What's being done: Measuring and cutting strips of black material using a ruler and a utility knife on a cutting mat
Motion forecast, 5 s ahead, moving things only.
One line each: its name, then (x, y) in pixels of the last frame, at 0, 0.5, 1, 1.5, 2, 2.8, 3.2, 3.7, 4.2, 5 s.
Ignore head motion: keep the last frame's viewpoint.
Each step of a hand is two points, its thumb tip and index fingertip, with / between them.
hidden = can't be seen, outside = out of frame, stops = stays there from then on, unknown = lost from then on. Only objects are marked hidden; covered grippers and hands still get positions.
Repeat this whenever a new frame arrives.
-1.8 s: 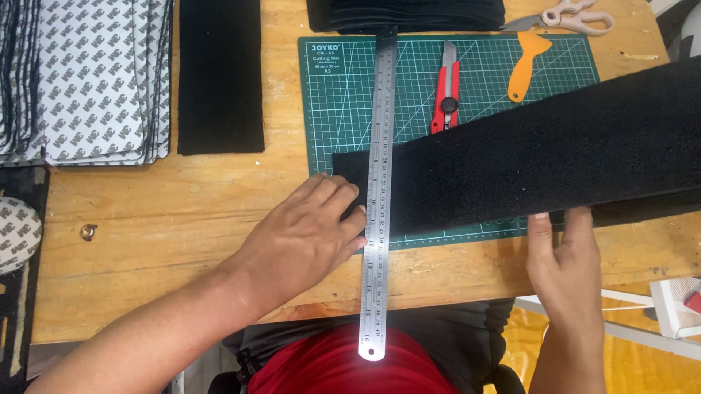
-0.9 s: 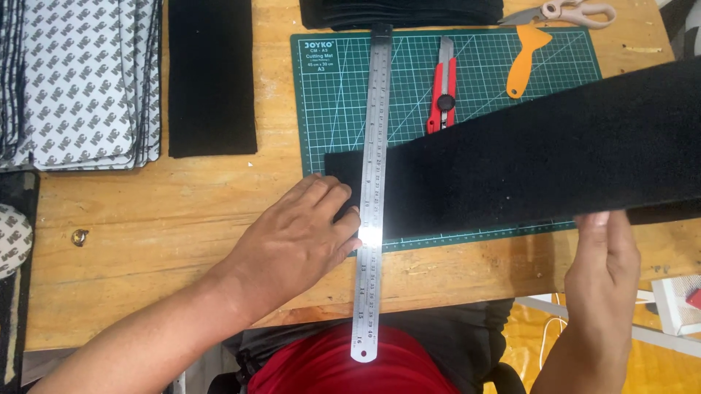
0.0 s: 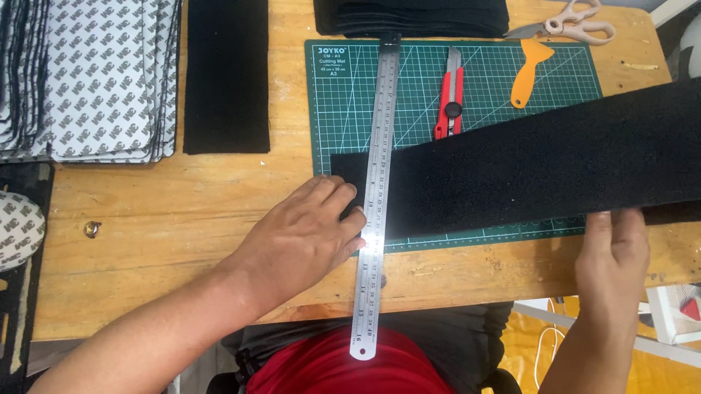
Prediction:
long black fabric strip: (526, 170) (524, 170) (523, 182) (521, 188) (536, 181) (514, 186) (498, 186) (469, 191) (460, 195) (459, 193)
red utility knife: (451, 97) (451, 97) (451, 97) (451, 97) (455, 95) (472, 89) stops
left hand: (359, 242)/(353, 220) (359, 240)/(353, 219) (358, 240)/(352, 224) (359, 238)/(352, 223) (356, 237)/(355, 219) (356, 237)/(363, 204) (332, 219)/(354, 201) (307, 217)/(348, 210) (301, 213)/(341, 214) (301, 214)/(340, 215)
right hand: (604, 205)/(598, 197) (505, 254)/(507, 216) (484, 212)/(495, 174) (484, 209)/(482, 180) (444, 158)/(443, 131) (434, 202)/(428, 158) (447, 201)/(428, 173) (446, 217)/(419, 195) stops

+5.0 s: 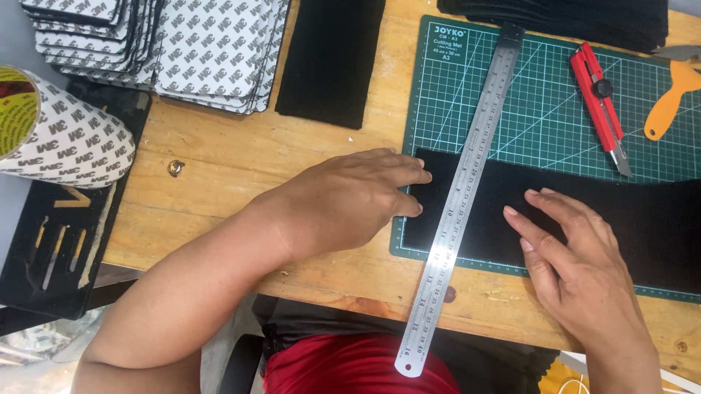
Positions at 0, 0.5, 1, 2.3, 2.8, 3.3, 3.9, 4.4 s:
long black fabric strip: (570, 222) (569, 224) (571, 224) (555, 222) stops
left hand: (379, 202)/(417, 213) (382, 203)/(418, 211) (398, 192)/(421, 192) (420, 217)/(430, 169) stops

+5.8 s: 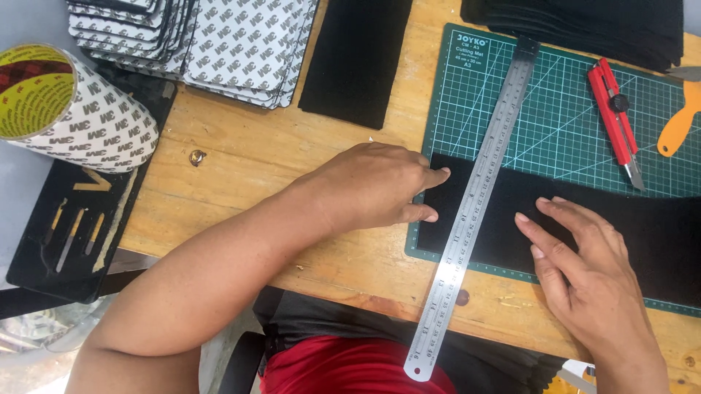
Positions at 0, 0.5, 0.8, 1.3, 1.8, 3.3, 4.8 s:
long black fabric strip: (573, 228) (574, 229) (573, 229) (572, 228) (572, 228) (589, 233) (588, 230)
left hand: (431, 220)/(444, 172) (431, 220)/(443, 174) (431, 220)/(443, 175) (430, 218)/(445, 173) (429, 240)/(444, 172) (431, 183)/(452, 156) (438, 233)/(443, 174)

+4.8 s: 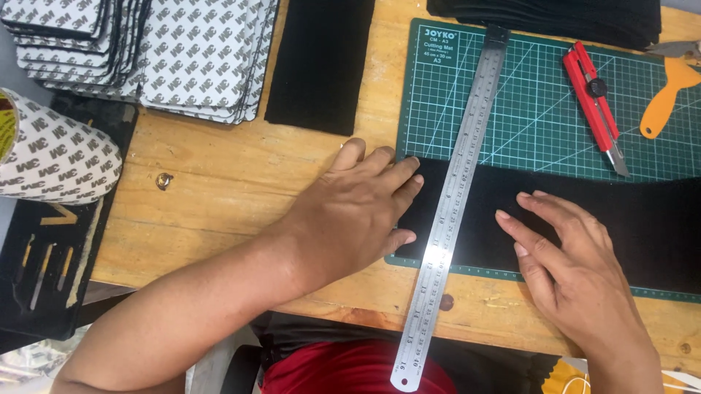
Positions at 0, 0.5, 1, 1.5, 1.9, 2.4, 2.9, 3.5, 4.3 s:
long black fabric strip: (564, 224) (617, 232) (642, 236) (647, 238) (648, 236) (647, 236) (631, 235) (597, 231) (571, 230)
right hand: (525, 248)/(499, 220) (571, 245)/(541, 217) (644, 259)/(601, 226) (661, 270)/(622, 232) (660, 271)/(625, 231) (629, 260)/(613, 220) (625, 264)/(606, 224) (617, 259)/(600, 225) (611, 256)/(595, 225)

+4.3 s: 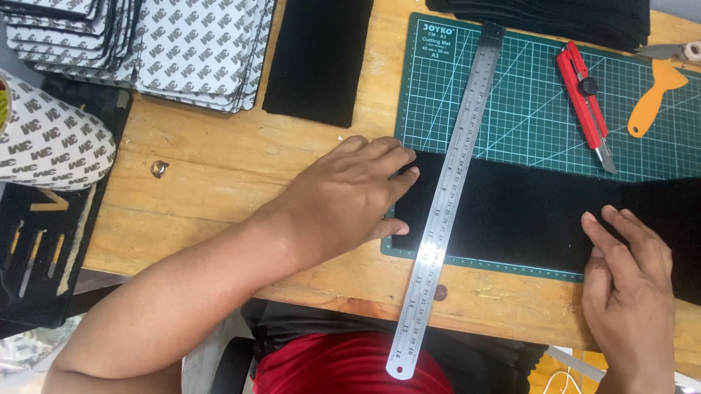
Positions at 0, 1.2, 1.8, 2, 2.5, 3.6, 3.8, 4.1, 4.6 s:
long black fabric strip: (564, 222) (604, 227) (593, 225) (594, 224) (593, 224) (591, 224) (581, 223) (549, 220) (526, 215)
left hand: (404, 231)/(413, 170) (404, 227)/(414, 172) (402, 227)/(412, 171) (399, 226)/(409, 170) (388, 226)/(399, 168) (374, 226)/(389, 166) (373, 226)/(389, 168) (378, 229)/(386, 173) (374, 228)/(378, 183)
right hand: (601, 249)/(586, 219) outside outside outside outside outside (677, 351)/(683, 334) (545, 277)/(548, 244) (539, 268)/(539, 235)

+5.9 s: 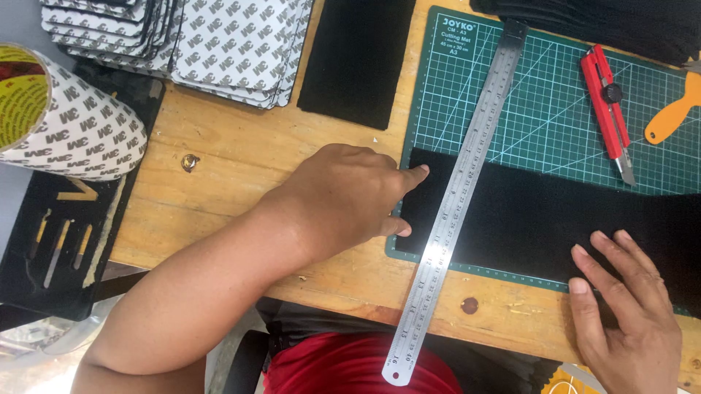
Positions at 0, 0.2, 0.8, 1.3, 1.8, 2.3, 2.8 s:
long black fabric strip: (567, 230) (567, 231) (570, 230) (622, 241) (649, 241) (664, 246) (658, 244)
left hand: (403, 235)/(421, 169) (403, 233)/(421, 168) (401, 233)/(421, 167) (412, 229)/(425, 168) stops
right hand: (577, 281)/(578, 253) (577, 281)/(578, 252) (582, 277)/(580, 250) (637, 281)/(621, 247) (680, 284)/(692, 239) (693, 284)/outside (661, 275)/(664, 242)

